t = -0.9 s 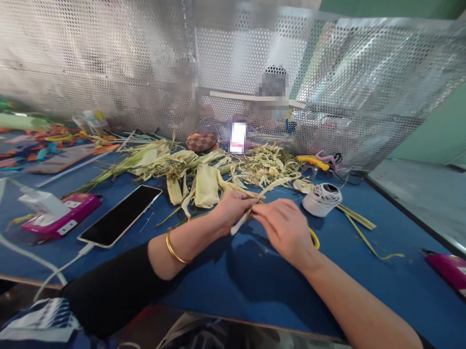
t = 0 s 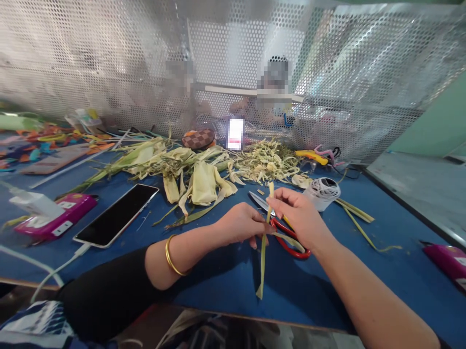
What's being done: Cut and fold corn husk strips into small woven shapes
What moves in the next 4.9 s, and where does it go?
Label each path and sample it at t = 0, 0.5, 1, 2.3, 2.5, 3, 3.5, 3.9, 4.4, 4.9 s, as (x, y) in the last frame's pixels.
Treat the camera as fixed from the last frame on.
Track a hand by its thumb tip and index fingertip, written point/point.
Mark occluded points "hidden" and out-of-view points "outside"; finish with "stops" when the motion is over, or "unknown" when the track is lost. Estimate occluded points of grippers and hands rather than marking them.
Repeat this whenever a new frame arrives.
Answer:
knotted corn husk strips: (267, 228) (257, 207) (253, 202) (254, 202) (261, 203) (255, 196) (263, 204) (263, 205) (254, 195) (256, 195)
left hand: (275, 231)/(269, 243) (259, 206)/(260, 210) (256, 201)/(262, 204) (261, 211)/(263, 208) (264, 204)/(266, 204) (255, 195)/(252, 196) (265, 212)/(269, 214) (271, 215)/(269, 219) (260, 199)/(257, 202) (258, 196)/(251, 197)
right hand: (265, 198)/(272, 209) (265, 205)/(265, 211) (261, 208)/(260, 216) (258, 209)/(253, 215) (266, 198)/(266, 202) (263, 207)/(258, 203) (269, 197)/(267, 203) (267, 199)/(270, 210) (265, 202)/(265, 207) (267, 192)/(263, 199)

